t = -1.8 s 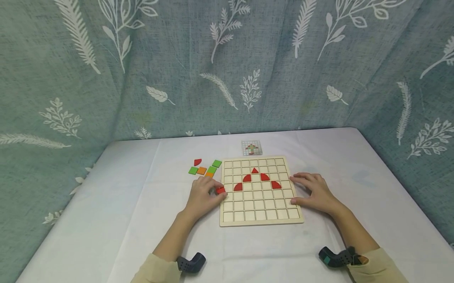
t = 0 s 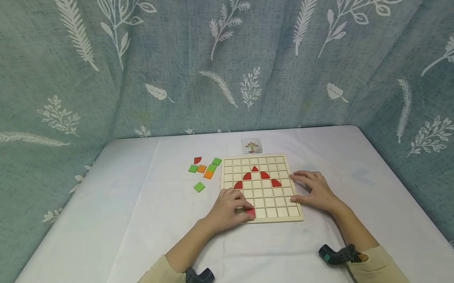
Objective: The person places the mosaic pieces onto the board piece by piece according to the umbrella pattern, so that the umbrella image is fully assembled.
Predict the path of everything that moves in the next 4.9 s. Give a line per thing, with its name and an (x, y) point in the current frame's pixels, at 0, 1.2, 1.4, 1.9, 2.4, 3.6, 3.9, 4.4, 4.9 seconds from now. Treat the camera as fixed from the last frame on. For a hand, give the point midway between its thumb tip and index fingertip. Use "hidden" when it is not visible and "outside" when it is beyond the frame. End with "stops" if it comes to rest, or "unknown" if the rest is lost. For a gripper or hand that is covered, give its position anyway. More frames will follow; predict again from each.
red quarter-circle tile: (197, 160) (197, 160) (197, 160) (197, 160) (197, 160) (194, 157) (199, 159) (210, 167) (230, 174)
left hand: (245, 213) (228, 190) (221, 183) (203, 170) (192, 159) (185, 159) (190, 161) (202, 168) (220, 176)

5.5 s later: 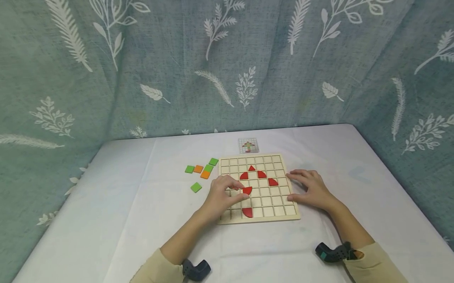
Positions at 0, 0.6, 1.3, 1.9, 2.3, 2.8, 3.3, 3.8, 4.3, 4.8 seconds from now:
red quarter-circle tile: (248, 190) (258, 210) stops
left hand: (238, 192) (248, 211) (248, 214) (246, 212) (245, 207) (235, 194) (216, 180) (196, 172) (190, 182) (188, 187)

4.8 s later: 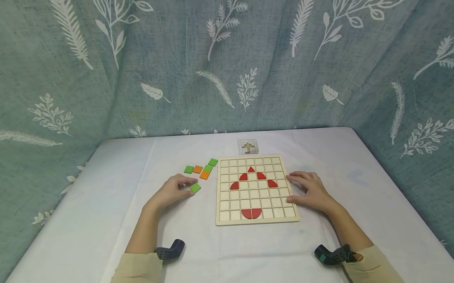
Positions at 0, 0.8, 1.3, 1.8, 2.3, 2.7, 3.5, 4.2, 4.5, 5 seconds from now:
green square tile: (195, 188) (198, 187) (207, 183) (220, 180) (234, 177) (243, 176) (252, 176) stops
left hand: (188, 187) (189, 188) (197, 184) (209, 181) (223, 178) (233, 177) (242, 176) (234, 170) (221, 167) (196, 166)

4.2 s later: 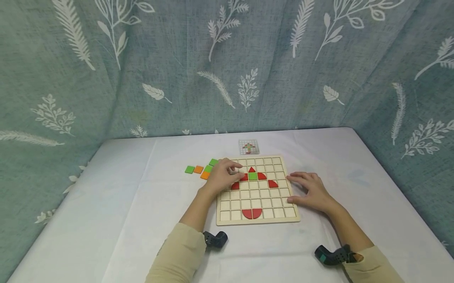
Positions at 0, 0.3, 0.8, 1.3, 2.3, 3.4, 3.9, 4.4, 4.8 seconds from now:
green square tile: (189, 170) (189, 170) (189, 170) (189, 170) (191, 169) (205, 171) (219, 174) (236, 177) (245, 182)
left hand: (235, 170) (222, 167) (197, 167) (181, 169) (181, 169) (195, 172) (210, 174) (226, 178) (235, 183)

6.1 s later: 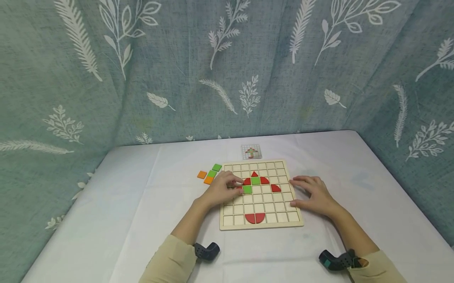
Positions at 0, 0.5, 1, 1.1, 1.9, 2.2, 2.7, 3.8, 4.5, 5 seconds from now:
green square tile: (217, 167) (217, 167) (217, 167) (217, 167) (217, 167) (216, 167) (224, 166) (253, 175) (266, 186) (267, 188)
left hand: (235, 186) (223, 180) (212, 176) (210, 174) (209, 167) (207, 168) (215, 167) (245, 176) (257, 187) (257, 188)

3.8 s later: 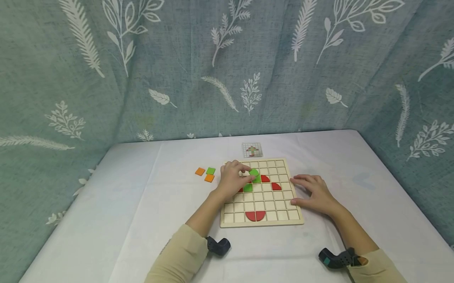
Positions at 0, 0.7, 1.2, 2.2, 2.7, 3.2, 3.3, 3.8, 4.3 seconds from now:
green square tile: (254, 173) (267, 184) stops
left hand: (245, 174) (257, 185) (257, 186) (240, 177) (222, 176) (204, 167) (202, 168) (204, 172) (205, 173)

